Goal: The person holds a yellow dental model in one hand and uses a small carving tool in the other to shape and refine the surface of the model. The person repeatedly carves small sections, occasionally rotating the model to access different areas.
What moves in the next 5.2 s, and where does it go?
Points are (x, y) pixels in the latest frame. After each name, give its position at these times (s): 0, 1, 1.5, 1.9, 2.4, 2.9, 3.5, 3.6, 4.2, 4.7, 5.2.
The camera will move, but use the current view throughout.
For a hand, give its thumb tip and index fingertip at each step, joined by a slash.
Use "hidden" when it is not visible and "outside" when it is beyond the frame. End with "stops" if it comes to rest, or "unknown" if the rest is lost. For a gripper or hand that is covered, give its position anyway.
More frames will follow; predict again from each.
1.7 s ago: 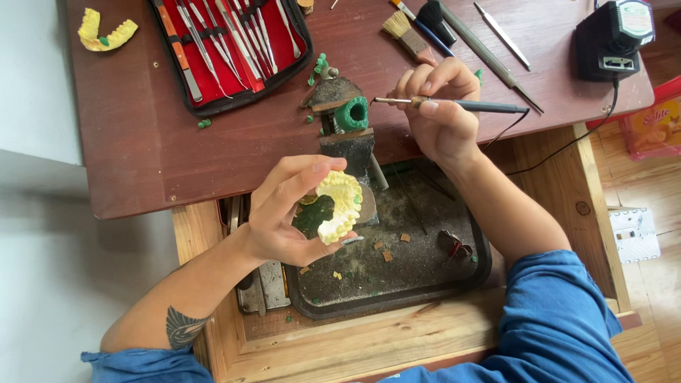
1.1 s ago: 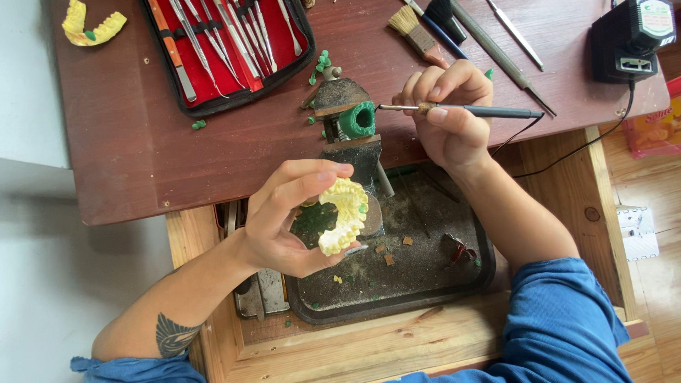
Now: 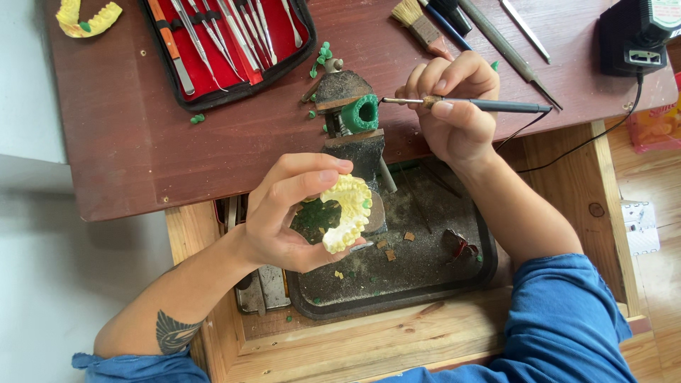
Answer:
yellow dental model: (350, 206) (334, 189) (337, 192) (344, 195) (350, 196) (349, 196) (350, 197) (347, 196) (340, 189) (337, 189) (331, 185)
corded wax carving pen: (468, 104) (468, 105) (469, 104) (469, 105) (468, 104) (467, 104) (469, 104) (474, 106) (460, 170) stops
left hand: (360, 243)/(331, 181) (327, 278)/(307, 147) (320, 199)/(313, 170) (319, 200)/(323, 168) (329, 202)/(326, 172) (327, 201)/(324, 171) (335, 201)/(324, 179) (331, 202)/(319, 177) (322, 209)/(309, 175) (319, 204)/(304, 180) (317, 198)/(297, 151)
right hand: (436, 108)/(445, 93) (436, 108)/(444, 95) (437, 106)/(445, 94) (437, 106)/(445, 94) (436, 108)/(444, 93) (436, 108)/(446, 93) (440, 106)/(448, 93) (450, 109)/(456, 94) (426, 178)/(438, 160) stops

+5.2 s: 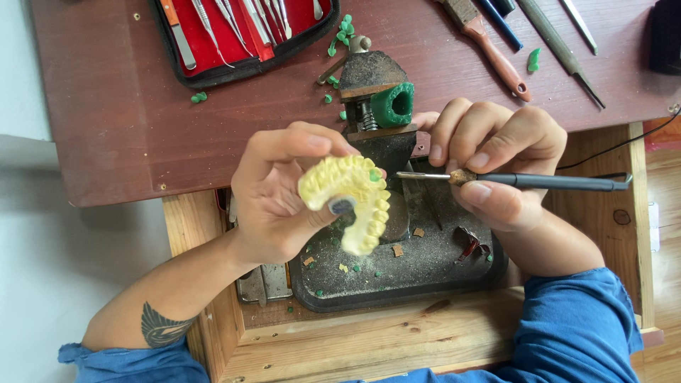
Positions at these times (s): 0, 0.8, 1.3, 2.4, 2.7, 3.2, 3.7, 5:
left hand: (338, 205)/(319, 150) (336, 180)/(340, 121) (338, 186)/(341, 131) (333, 195)/(337, 143) stops
right hand: (467, 187)/(486, 166) (454, 194)/(475, 175) (456, 192)/(475, 175) (454, 192)/(476, 172) (457, 190)/(477, 170) stops

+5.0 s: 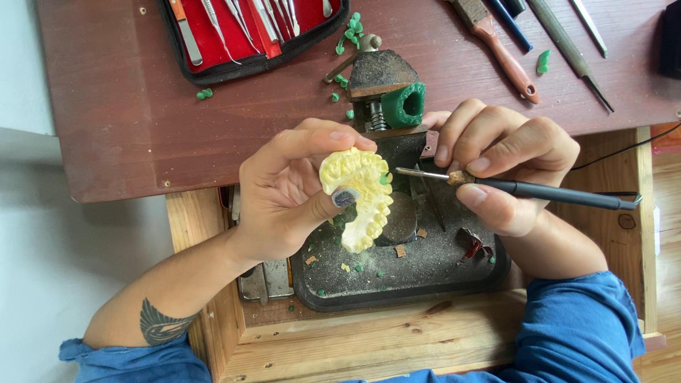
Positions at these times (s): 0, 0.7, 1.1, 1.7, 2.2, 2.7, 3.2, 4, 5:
left hand: (342, 198)/(345, 145) (343, 200)/(342, 147) (342, 200)/(344, 146) (340, 201)/(342, 147) (340, 199)/(342, 148) (342, 200)/(341, 150) (345, 201)/(342, 152) (344, 204)/(340, 152) (342, 205)/(337, 159)

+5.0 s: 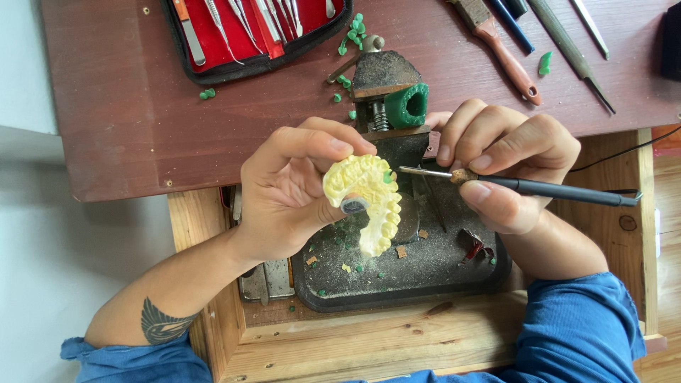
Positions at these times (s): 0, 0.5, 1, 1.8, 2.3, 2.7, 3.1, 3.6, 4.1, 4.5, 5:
corded wax carving pen: (515, 185) (516, 185) (516, 185) (513, 184) (513, 185) (513, 185) (514, 182) (515, 183) (528, 112) (522, 108) (519, 110)
left hand: (346, 205)/(340, 159) (346, 206)/(340, 157) (344, 205)/(339, 159) (344, 205)/(338, 156) (347, 203)/(341, 153) (349, 202)/(340, 157) (348, 202)/(340, 157) (348, 202)/(340, 157) (349, 193)/(346, 142) (346, 187)/(346, 136) (344, 186)/(343, 133)
right hand: (470, 187)/(489, 167) (471, 188)/(489, 168) (471, 187)/(487, 167) (470, 185)/(487, 166) (471, 187)/(487, 167) (469, 186)/(486, 166) (472, 184)/(489, 164) (473, 183)/(491, 163) (505, 118)/(516, 96) (497, 114)/(506, 91) (494, 118)/(503, 95)

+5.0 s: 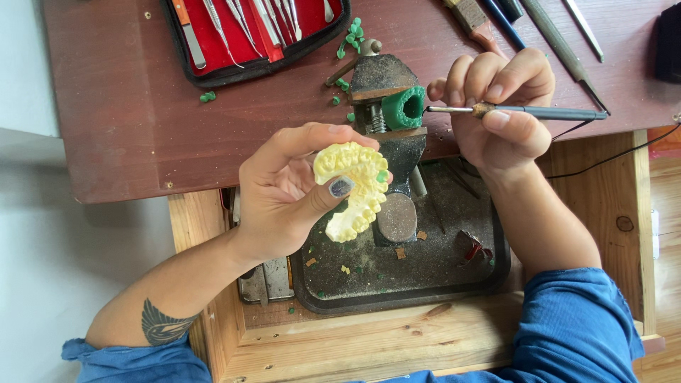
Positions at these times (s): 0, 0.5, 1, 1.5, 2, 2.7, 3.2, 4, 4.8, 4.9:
left hand: (343, 187)/(342, 135) (344, 183)/(342, 131) (345, 188)/(344, 135) (342, 190)/(344, 133) (350, 196)/(352, 141) (352, 194)/(357, 141) (346, 200)/(355, 144) (346, 206)/(352, 157) (354, 196)/(349, 146) (351, 191)/(352, 141)

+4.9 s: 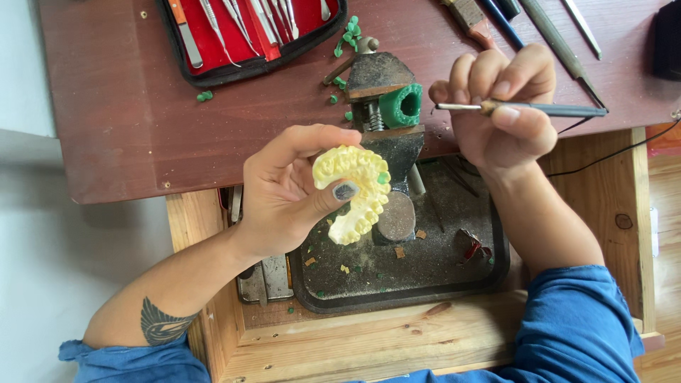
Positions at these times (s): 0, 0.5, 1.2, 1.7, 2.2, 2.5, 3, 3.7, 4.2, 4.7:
yellow dental model: (362, 186) (363, 195) (367, 201) (366, 200) (366, 201) (365, 200) (359, 196) (358, 188) stops
corded wax carving pen: (520, 109) (515, 189) (503, 197) (502, 196) (503, 196) (503, 196) (511, 187) (502, 189) stops
left hand: (349, 190)/(349, 139) (354, 208)/(340, 167) (362, 219)/(334, 186) (363, 220)/(336, 187) (361, 220)/(336, 189) (363, 222)/(334, 186) (347, 216)/(337, 169) (340, 186)/(347, 136) stops
right hand: (499, 114)/(505, 95) (475, 194)/(494, 174) (459, 200)/(484, 182) (460, 200)/(481, 182) (463, 199)/(484, 182) (461, 199)/(484, 182) (474, 192)/(493, 173) (461, 201)/(474, 187) stops

